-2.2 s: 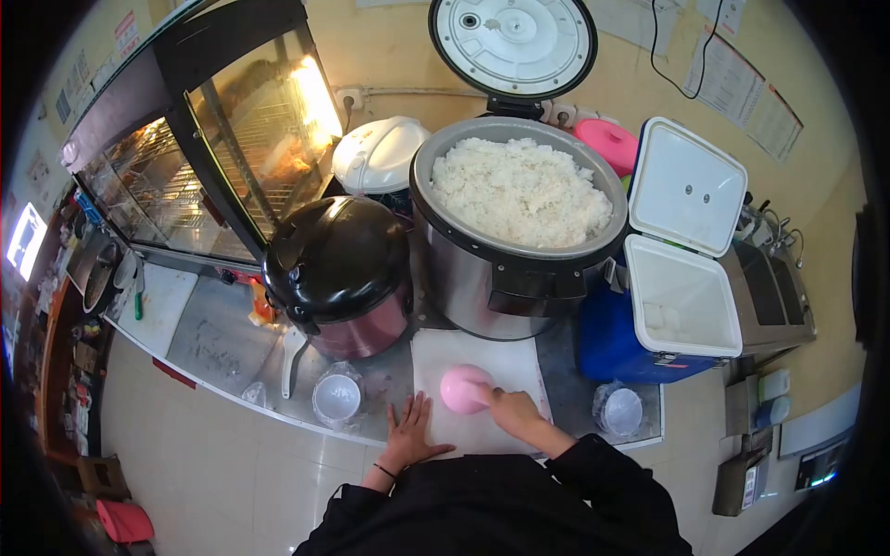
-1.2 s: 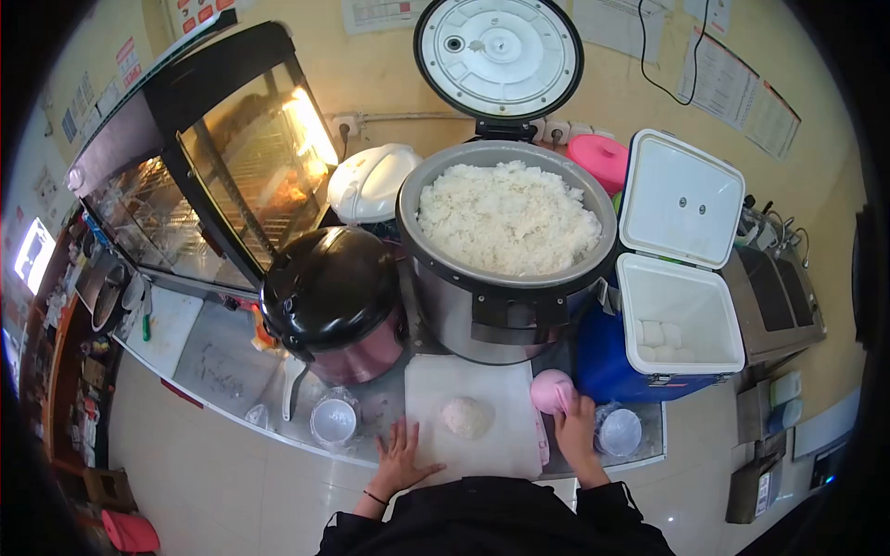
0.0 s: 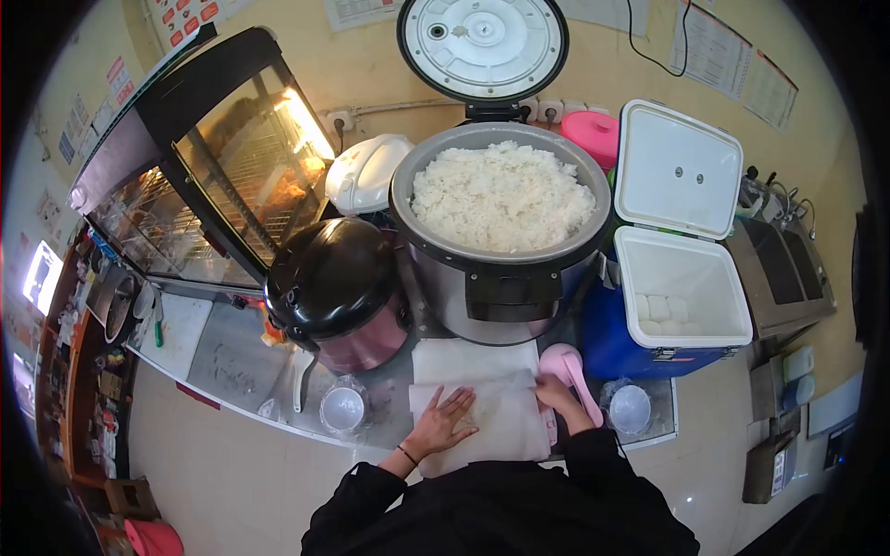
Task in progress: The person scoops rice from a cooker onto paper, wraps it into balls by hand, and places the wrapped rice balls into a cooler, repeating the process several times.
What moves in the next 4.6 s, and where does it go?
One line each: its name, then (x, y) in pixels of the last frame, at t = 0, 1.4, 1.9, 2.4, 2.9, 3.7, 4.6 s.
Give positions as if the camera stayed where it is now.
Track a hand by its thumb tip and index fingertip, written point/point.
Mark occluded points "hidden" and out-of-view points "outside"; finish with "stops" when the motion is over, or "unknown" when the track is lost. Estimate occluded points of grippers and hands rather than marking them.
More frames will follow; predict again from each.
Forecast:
white paper rice wrapper: (477, 417) (476, 419) (479, 417) (468, 411) (465, 407) (470, 398) (488, 391)
left hand: (475, 425)/(474, 395) (481, 433)/(476, 401) (471, 397)/(465, 393) (438, 394)/(413, 378) (448, 413)/(432, 389) (445, 396)/(441, 381) (460, 402)/(465, 381)
right hand: (523, 389)/(529, 394) (491, 405)/(480, 414) (500, 427)/(494, 418) (494, 414)/(480, 393) (493, 419)/(482, 396) (493, 383)/(495, 379) (500, 366)/(485, 388)

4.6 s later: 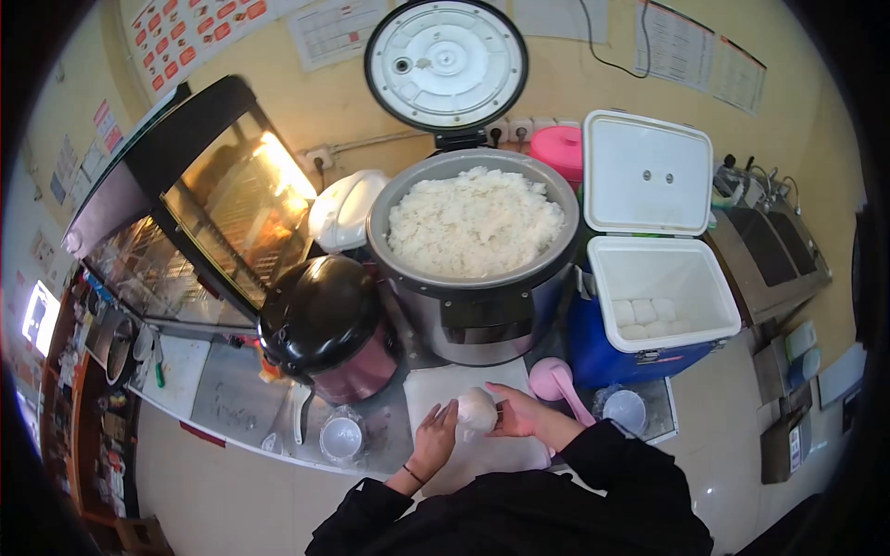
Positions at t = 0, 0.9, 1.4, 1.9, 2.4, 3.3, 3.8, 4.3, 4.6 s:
pink plastic rice scoop: (553, 381) (553, 381) (553, 381) (552, 379) (550, 218) (417, 214) (467, 249) (437, 229) (457, 246)
white paper rice wrapper: (477, 410) (628, 285) (600, 308) (606, 304) hidden hidden hidden hidden hidden
left hand: (451, 423)/(454, 402) (616, 351)/(602, 289) (541, 401)/(523, 364) (444, 415)/(428, 397) (432, 427)/(415, 408) (492, 340)/(414, 293) unknown
right hand: (486, 385)/(475, 407) (617, 281)/(608, 281) (597, 307)/(605, 314) (565, 409)/(556, 388) (586, 242)/(589, 208) (431, 211)/(430, 195) (485, 250)/(476, 232) (453, 222)/(446, 206) (476, 248)/(465, 228)

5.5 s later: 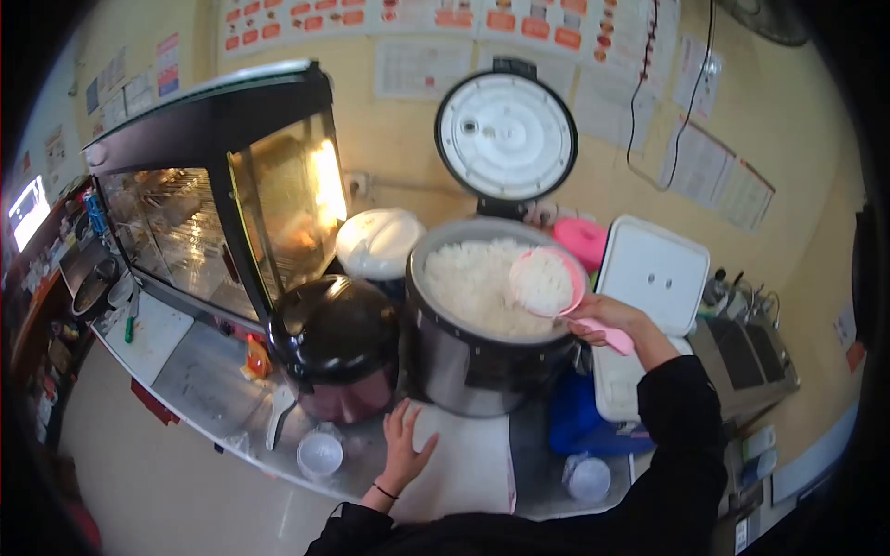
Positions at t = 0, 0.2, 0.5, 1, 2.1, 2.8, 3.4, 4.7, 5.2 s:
pink plastic rice scoop: (551, 286) (546, 389) (464, 451) (448, 458) (533, 448) stops
white paper rice wrapper: (462, 459) (462, 459) (462, 459) (462, 459) (451, 464) (456, 463) (453, 475) (450, 461) (455, 467)
portion of white rice: (542, 282) (537, 385) hidden hidden (453, 458) (453, 458) hidden hidden hidden
left hand: (438, 438)/(418, 408) (418, 485)/(401, 451) (424, 503)/(404, 462) (425, 501)/(404, 461) (416, 475)/(406, 452) (451, 442)/(450, 436) (449, 468)/(449, 451) (443, 442)/(445, 418) (457, 476)/(455, 448)
right hand: (572, 315)/(561, 315) (564, 417)/(555, 417) (488, 462)/(489, 445) (468, 472)/(472, 462) (486, 443)/(478, 426) (487, 451)/(501, 423) (495, 484)/(503, 490) (464, 479)/(453, 454) (472, 480)/(467, 458)

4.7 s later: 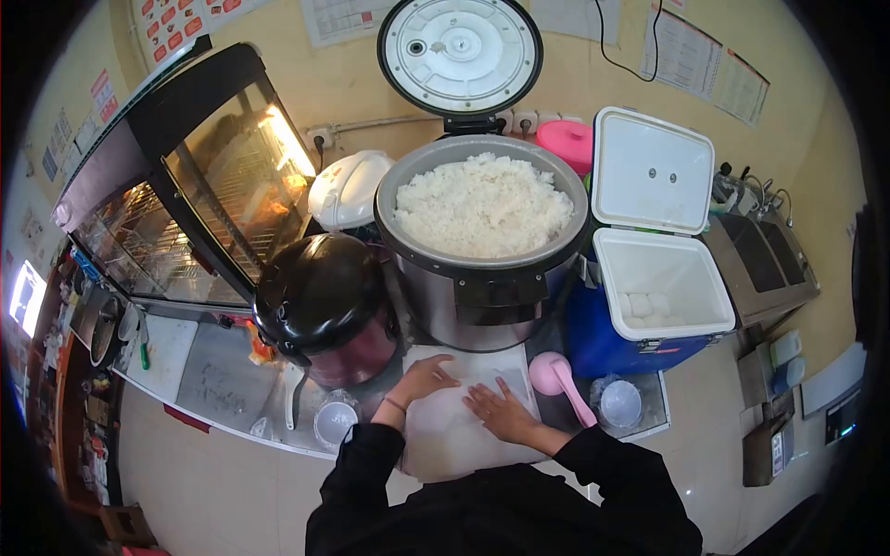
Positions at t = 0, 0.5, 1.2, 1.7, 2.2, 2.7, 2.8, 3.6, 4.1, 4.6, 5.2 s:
pink plastic rice scoop: (553, 375) (553, 375) (553, 375) (553, 375) (553, 375) (553, 375) (553, 375) (553, 375) (556, 360) (547, 179) (520, 213)
white paper rice wrapper: (466, 406) (473, 411) (467, 403) (467, 400) (545, 376) (659, 262) (640, 282) (628, 296) (628, 296) hidden hidden
left hand: (455, 386)/(453, 359) (475, 422)/(468, 392) (443, 405)/(439, 394) (455, 422)/(444, 400) (515, 388)/(527, 359) (655, 329)/(644, 263) (629, 342)/(622, 282) (518, 408)/(514, 385) (439, 420)/(424, 399) (505, 327)/(443, 276) unknown
right hand: (485, 422)/(468, 398) (494, 421)/(484, 398) (492, 401)/(487, 389) (467, 420)/(485, 391) (550, 355)/(531, 359) (656, 244)/(644, 248) (632, 266)/(631, 273) (626, 262)/(631, 254) (586, 378)/(587, 335) (567, 186)/(565, 167) (542, 206)/(531, 193)

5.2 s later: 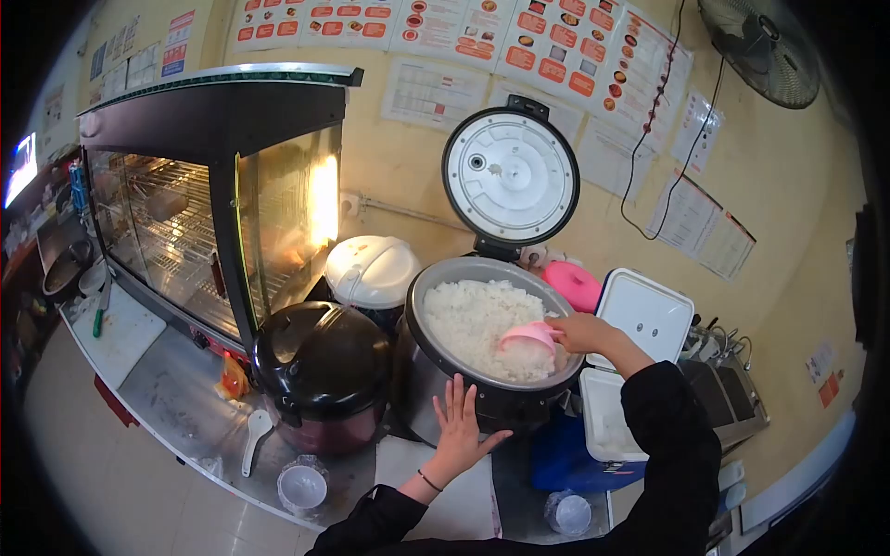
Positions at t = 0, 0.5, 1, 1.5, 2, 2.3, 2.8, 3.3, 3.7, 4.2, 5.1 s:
pink plastic rice scoop: (530, 343) (483, 355) (543, 312) (474, 486) (433, 501) (430, 496) (441, 485) (432, 492) (531, 317) (445, 312) (472, 339)
portion of white rice: (526, 356) (479, 359) (538, 310) (467, 484) hidden hidden hidden hidden (429, 495) stops
right hand: (555, 343)/(547, 329) (507, 355)/(496, 342) (559, 334)/(553, 336) (495, 504)/(484, 498) (459, 512)/(458, 501) (449, 514)/(454, 500) (470, 496)/(469, 480) (460, 506)/(460, 492) (557, 334)/(565, 312) (465, 327)/(470, 317) (499, 355)/(492, 321)

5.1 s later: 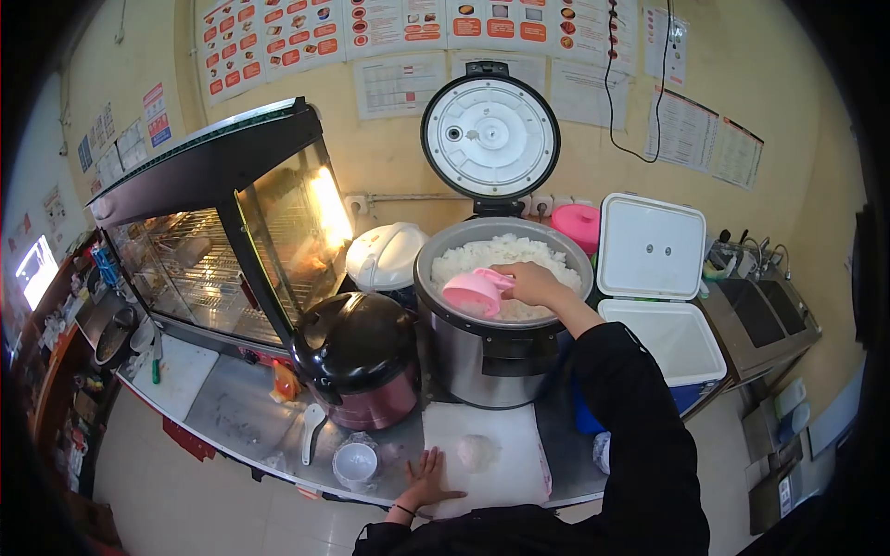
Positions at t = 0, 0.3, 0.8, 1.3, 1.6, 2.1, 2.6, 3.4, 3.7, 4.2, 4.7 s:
pink plastic rice scoop: (476, 292) (474, 293) (516, 276) (517, 456) (517, 452) (494, 455) (479, 454) (558, 426) stops
right hand: (502, 300)/(489, 271) (501, 304)/(488, 276) (543, 295)/(537, 293) (539, 475)/(541, 451) (523, 479)/(536, 452) (521, 455)/(515, 446) (509, 455)/(502, 445) (526, 442)/(527, 421) (509, 431)/(503, 415) (516, 441)/(520, 420) (524, 477)/(534, 485)

